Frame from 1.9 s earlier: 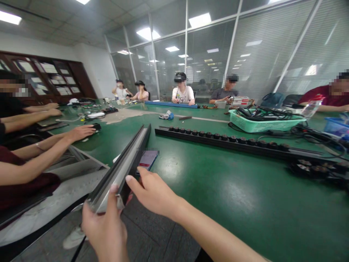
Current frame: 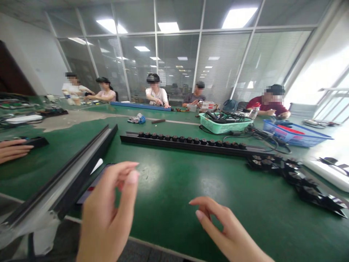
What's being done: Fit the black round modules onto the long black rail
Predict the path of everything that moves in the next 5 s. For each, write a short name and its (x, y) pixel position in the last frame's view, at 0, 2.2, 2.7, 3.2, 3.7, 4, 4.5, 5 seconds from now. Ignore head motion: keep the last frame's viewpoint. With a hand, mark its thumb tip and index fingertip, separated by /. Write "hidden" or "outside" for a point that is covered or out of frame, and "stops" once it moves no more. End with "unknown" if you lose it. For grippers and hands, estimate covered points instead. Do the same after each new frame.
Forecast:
long black rail with round modules: (194, 146) (219, 145) (247, 195) (249, 209) (229, 187) (220, 175) (209, 165) (211, 165)
black round socket module: (242, 146) (311, 152) outside outside outside (319, 193) (289, 175) (286, 174)
left hand: (137, 192)/(137, 182) (165, 148)/(166, 138) (173, 191)/(174, 172) (172, 195)/(176, 176) (172, 178)/(175, 163) (170, 171)/(173, 157) (165, 163)/(168, 151) (164, 163)/(167, 151)
right hand: (197, 212)/(189, 208) (302, 156)/(296, 144) unknown

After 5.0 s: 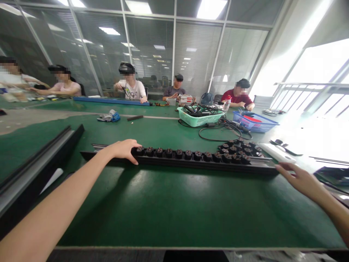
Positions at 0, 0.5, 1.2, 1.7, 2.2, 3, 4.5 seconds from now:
black round socket module: (245, 159) (243, 156) (242, 155) (240, 152) stops
left hand: (138, 164)/(142, 151) (139, 165)/(142, 150) (139, 164)/(142, 150) (139, 161)/(142, 148) (141, 162)/(143, 141) (189, 155)/(188, 146) (187, 156)/(189, 147)
right hand: (277, 167)/(278, 165) (265, 166)/(265, 163) (263, 164)/(264, 159) (258, 162)/(263, 162) (258, 159)/(268, 150) (223, 152)/(218, 148) (237, 151)/(235, 150)

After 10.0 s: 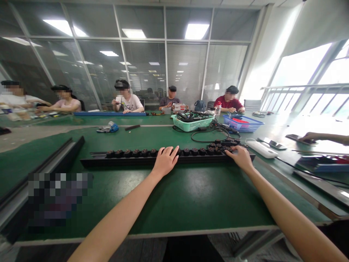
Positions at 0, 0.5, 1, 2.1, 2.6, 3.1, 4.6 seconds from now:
black round socket module: (232, 151) (233, 151) (234, 150) (235, 150) (237, 150) (237, 150) (241, 150)
right hand: (226, 151)/(232, 152) (227, 150)/(232, 152) (228, 150)/(234, 152) (230, 150)/(235, 152) (232, 149)/(238, 152) (232, 150)/(237, 152) (234, 150)/(241, 151)

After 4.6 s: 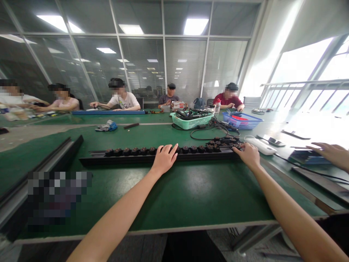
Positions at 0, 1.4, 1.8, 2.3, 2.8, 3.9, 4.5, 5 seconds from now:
black round socket module: (240, 147) (243, 146) (244, 147) (245, 147) (245, 146) stops
right hand: (234, 147)/(240, 148) (237, 147)/(244, 149) (238, 147)/(245, 149) (239, 147)/(246, 149) (240, 146)/(246, 148) (242, 146)/(248, 148) stops

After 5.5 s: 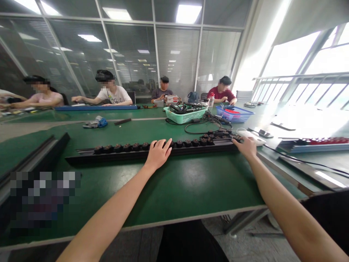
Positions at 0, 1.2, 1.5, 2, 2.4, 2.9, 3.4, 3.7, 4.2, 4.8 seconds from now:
black round socket module: (238, 139) (240, 139) (240, 139) (242, 139) (245, 139) (248, 139) (241, 131) (205, 130) hidden hidden

